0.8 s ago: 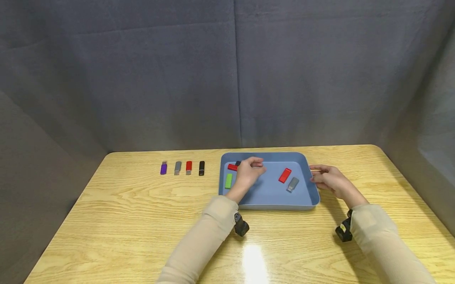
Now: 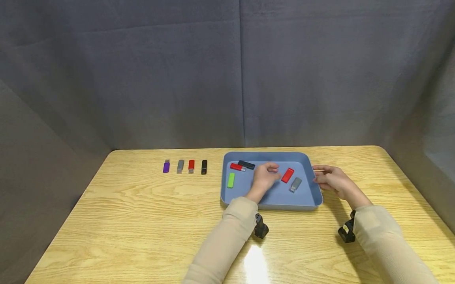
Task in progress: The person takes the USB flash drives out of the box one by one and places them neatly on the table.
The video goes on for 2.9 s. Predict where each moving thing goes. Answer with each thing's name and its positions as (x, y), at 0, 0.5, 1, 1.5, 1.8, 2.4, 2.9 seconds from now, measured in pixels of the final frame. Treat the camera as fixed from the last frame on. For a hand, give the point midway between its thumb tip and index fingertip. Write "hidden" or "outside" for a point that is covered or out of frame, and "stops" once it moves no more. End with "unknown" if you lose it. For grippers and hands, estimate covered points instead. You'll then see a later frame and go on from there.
all-red USB flash drive: (288, 175) (288, 175) (288, 174) (288, 176) (289, 177) (283, 170) (268, 155)
left hand: (278, 169) (282, 173) (284, 175) (283, 176) (282, 177) (278, 173) (265, 158)

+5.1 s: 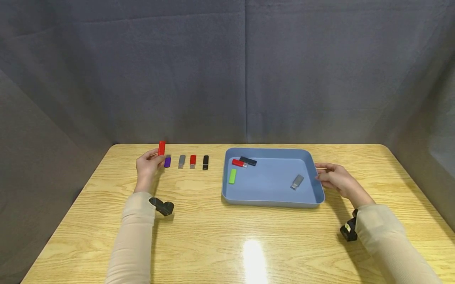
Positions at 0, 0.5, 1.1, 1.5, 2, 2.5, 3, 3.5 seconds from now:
all-red USB flash drive: (161, 148) (157, 155) (157, 160) stops
left hand: (167, 153) (162, 158) (161, 162) (162, 162) (161, 162) (160, 162) (166, 154) (188, 145)

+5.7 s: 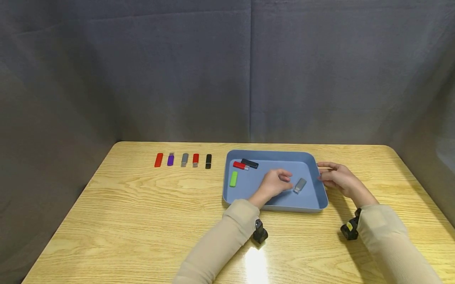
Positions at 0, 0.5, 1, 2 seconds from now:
gray USB flash drive: (300, 185) (300, 185) (300, 185) (297, 176)

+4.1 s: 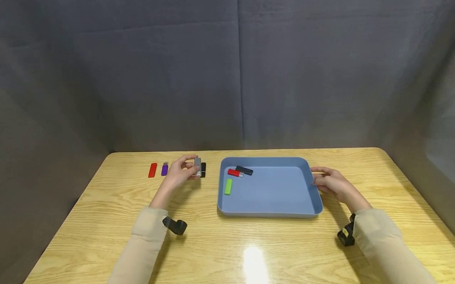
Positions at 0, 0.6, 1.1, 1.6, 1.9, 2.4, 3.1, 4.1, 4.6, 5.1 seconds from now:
gray USB flash drive: (198, 166) (201, 181) (202, 187) stops
left hand: (201, 160) (205, 175) (205, 180) (205, 181) (205, 182) (204, 183) (216, 166) (246, 163) (245, 164) (242, 164)

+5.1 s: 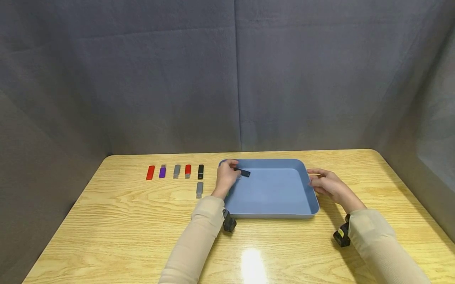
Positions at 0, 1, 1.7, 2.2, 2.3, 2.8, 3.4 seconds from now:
black USB flash drive: (243, 173) (246, 171) (252, 175) (254, 174) (254, 172) (250, 165) (240, 159)
left hand: (239, 166) (241, 168) (248, 175) (250, 175) (250, 174) (249, 166) (240, 158)

